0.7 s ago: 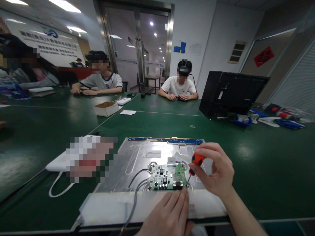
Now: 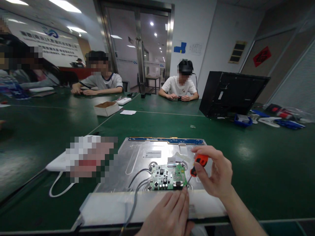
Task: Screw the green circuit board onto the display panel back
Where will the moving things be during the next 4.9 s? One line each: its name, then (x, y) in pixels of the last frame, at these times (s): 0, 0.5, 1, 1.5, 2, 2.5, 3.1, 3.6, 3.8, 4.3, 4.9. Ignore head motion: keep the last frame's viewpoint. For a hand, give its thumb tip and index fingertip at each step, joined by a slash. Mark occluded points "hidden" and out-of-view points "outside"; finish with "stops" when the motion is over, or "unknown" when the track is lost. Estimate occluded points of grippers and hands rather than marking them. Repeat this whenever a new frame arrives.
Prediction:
left hand: (192, 218)/(190, 195) (192, 218)/(190, 196) (192, 218)/(190, 195) (191, 218)/(190, 196) (192, 218)/(190, 196) (192, 218)/(190, 196) (193, 218)/(190, 196) (193, 218)/(190, 196) (193, 218)/(190, 197) (193, 215)/(195, 204) (183, 188)/(189, 186)

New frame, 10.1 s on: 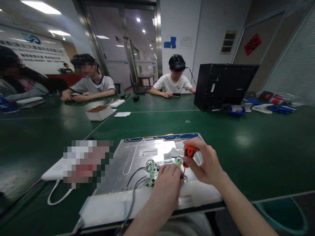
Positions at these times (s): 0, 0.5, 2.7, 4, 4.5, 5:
orange and black screwdriver: (188, 156) (188, 156) (200, 168) (225, 144) (236, 140) (240, 139)
display panel with green circuit board: (157, 174) (157, 174) (158, 173) (212, 153) (221, 149) (224, 147)
left hand: (176, 179)/(182, 181) (177, 180)/(182, 181) (101, 197)/(113, 178) (204, 185)/(192, 158) (217, 178)/(201, 154) (221, 173)/(207, 150)
right hand: (185, 156)/(183, 146) (185, 155)/(183, 146) (198, 167)/(194, 163) (220, 143)/(221, 146) (231, 141)/(232, 142) unknown

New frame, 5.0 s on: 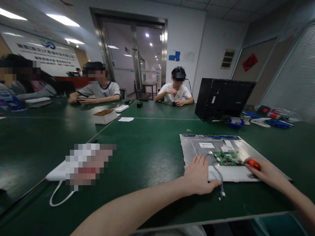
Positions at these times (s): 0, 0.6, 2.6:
orange and black screwdriver: (240, 150) (244, 148) (249, 148)
display panel with green circuit board: (225, 157) (229, 153) (251, 148)
left hand: (222, 184)/(208, 159) (220, 169)/(213, 159) (232, 165)/(223, 153)

